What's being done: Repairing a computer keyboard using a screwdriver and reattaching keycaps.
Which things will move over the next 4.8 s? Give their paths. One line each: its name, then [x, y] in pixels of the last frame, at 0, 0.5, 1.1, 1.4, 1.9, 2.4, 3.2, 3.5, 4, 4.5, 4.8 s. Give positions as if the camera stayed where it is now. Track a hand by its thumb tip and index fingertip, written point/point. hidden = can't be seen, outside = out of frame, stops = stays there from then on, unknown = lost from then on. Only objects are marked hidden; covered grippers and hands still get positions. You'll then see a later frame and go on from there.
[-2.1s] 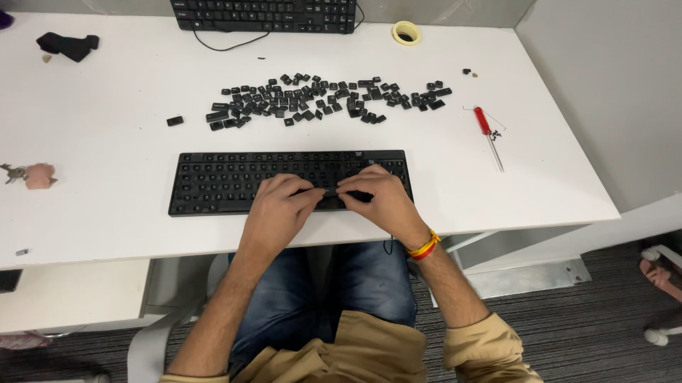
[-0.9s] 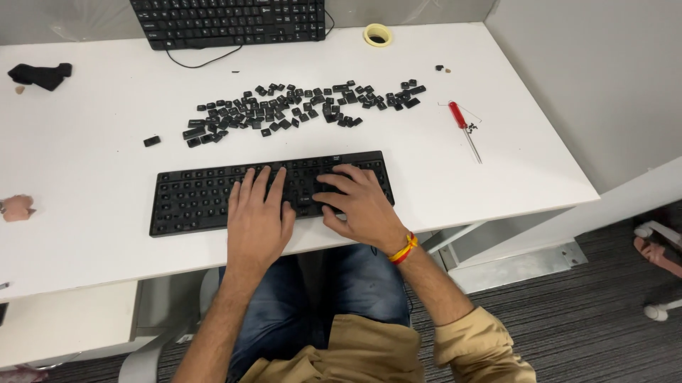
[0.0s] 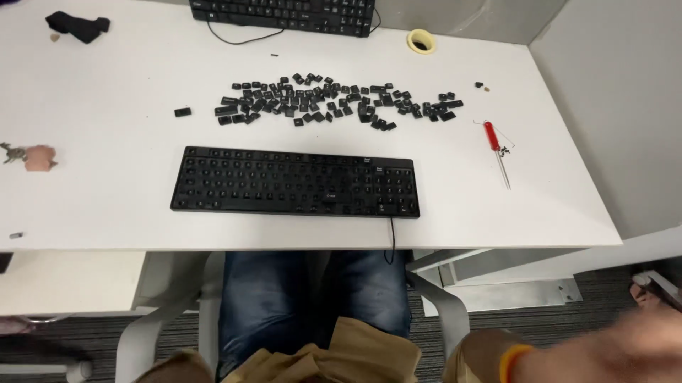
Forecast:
long black keycap: [455, 104] [455, 104] [455, 104] [455, 104] [455, 104] [455, 104] [447, 117] [452, 124] [461, 124] [412, 187] [409, 189]
left hand: [341, 345]/[335, 305] [323, 382]/[314, 336] [226, 295]/[224, 276] [206, 303]/[206, 284] [207, 329]/[208, 304] [299, 369]/[298, 322] [324, 225]/[318, 191] stops

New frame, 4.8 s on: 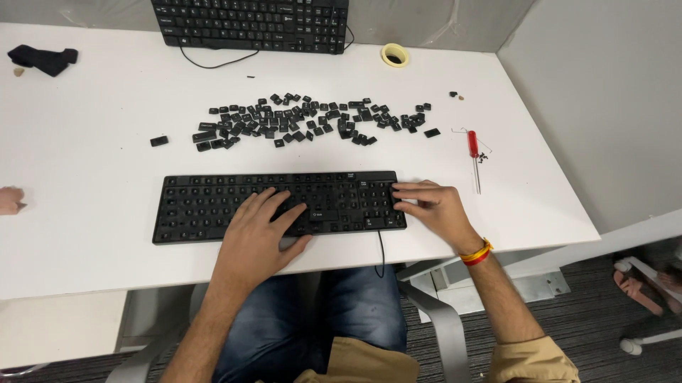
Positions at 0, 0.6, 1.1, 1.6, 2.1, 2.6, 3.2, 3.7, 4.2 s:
long black keycap: [432, 133] [432, 133] [429, 134] [438, 185] [388, 258] [395, 281] [387, 294] [388, 281] [405, 235]
left hand: [309, 238]/[298, 206] [310, 238]/[301, 206] [307, 237]/[298, 205] [309, 239]/[298, 205] [380, 269]/[386, 264] [381, 282]/[388, 274] [382, 275]/[388, 267] [382, 274]/[386, 263] [404, 225]/[404, 216]
right hand: [397, 209]/[394, 194] [398, 210]/[394, 202] [426, 140]/[431, 129] [440, 177]/[431, 175] [398, 248]/[390, 243] [408, 289]/[405, 272] [388, 310]/[392, 277] [388, 296]/[394, 276] [404, 251]/[408, 237]

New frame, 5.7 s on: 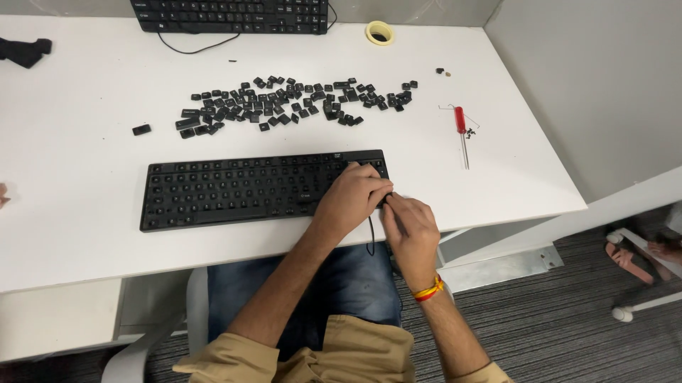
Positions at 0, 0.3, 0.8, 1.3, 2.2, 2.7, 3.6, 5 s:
small black keycap: [406, 95] [406, 95] [406, 95] [406, 95] [406, 95] [406, 94] [401, 108] hidden
right hand: [385, 209]/[390, 196] [386, 207]/[391, 195] [385, 208]/[390, 196] [419, 147]/[420, 135] [419, 99]/[411, 94] [415, 100]/[402, 87] [397, 113]/[405, 110] [351, 95]/[348, 91]

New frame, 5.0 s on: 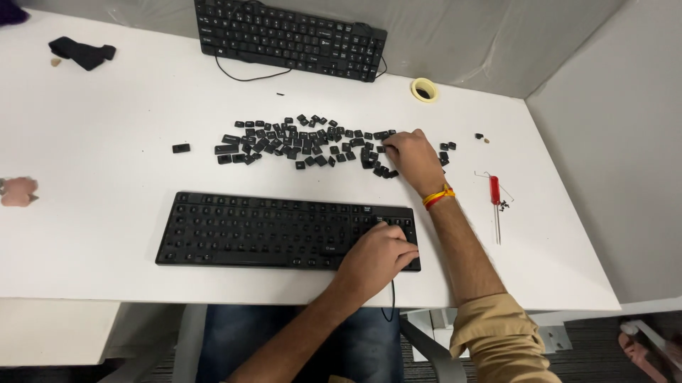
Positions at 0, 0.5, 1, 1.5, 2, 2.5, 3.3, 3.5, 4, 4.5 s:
large black Enter keycap: [387, 147] [397, 149] [368, 192] [336, 237] [333, 237] [331, 238] [333, 243] [337, 240] [369, 216] [335, 232]
left hand: [417, 257]/[415, 251] [396, 277]/[392, 271] [317, 269]/[304, 234] [316, 274]/[315, 249] [317, 274]/[317, 245] [315, 272]/[323, 241] [315, 276]/[321, 244] [314, 275]/[319, 240] [313, 271]/[312, 243] [315, 273]/[313, 245]
right hand: [390, 150]/[388, 145] [390, 158]/[390, 144] [368, 206]/[368, 185] [339, 247]/[335, 230] [338, 249]/[333, 235] [335, 247]/[330, 234] [333, 251]/[328, 235] [335, 251]/[332, 233] [378, 215]/[363, 208] [342, 243]/[333, 227]

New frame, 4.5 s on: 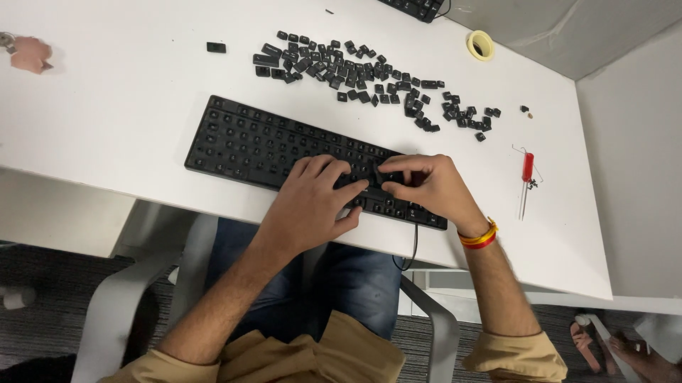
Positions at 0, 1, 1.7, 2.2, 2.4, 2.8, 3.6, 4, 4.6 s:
large black Enter keycap: [379, 177] [377, 182] [383, 176] [403, 151] [395, 161] [381, 164] [381, 164] [379, 169] [375, 163]
left hand: [358, 212]/[361, 185] [359, 212]/[357, 193] [358, 211]/[352, 190] [358, 211]/[345, 193] [358, 212]/[346, 193] [358, 212]/[345, 194] [357, 212]/[344, 195] [359, 212]/[345, 194] [359, 214]/[356, 186]
right hand: [387, 188]/[381, 171] [379, 193]/[377, 175] [386, 182]/[389, 166] [404, 173]/[402, 152] [405, 173]/[398, 151] [387, 177]/[381, 159] [380, 180]/[380, 160] [379, 182]/[378, 161] [374, 182]/[371, 152]

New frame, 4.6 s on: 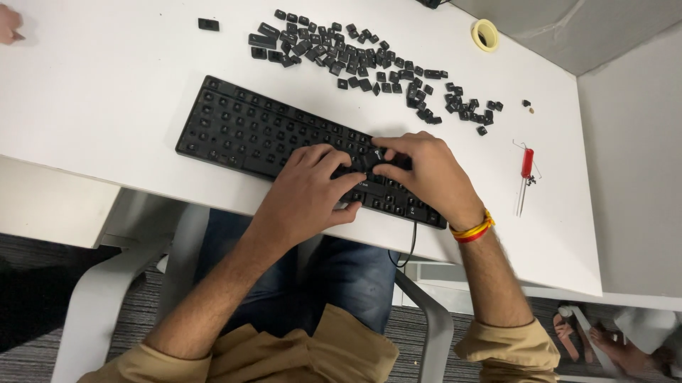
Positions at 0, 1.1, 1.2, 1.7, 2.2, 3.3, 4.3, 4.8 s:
large black Enter keycap: [377, 156] [379, 172] [379, 173] [378, 173] [397, 179] [379, 173] [381, 175] [376, 179]
right hand: [375, 176]/[373, 144] [381, 169]/[381, 162] [379, 171]/[379, 162] [378, 171]/[382, 157] [401, 188]/[402, 181] [379, 170]/[377, 161] [380, 172]/[382, 163] [384, 202]/[377, 179]

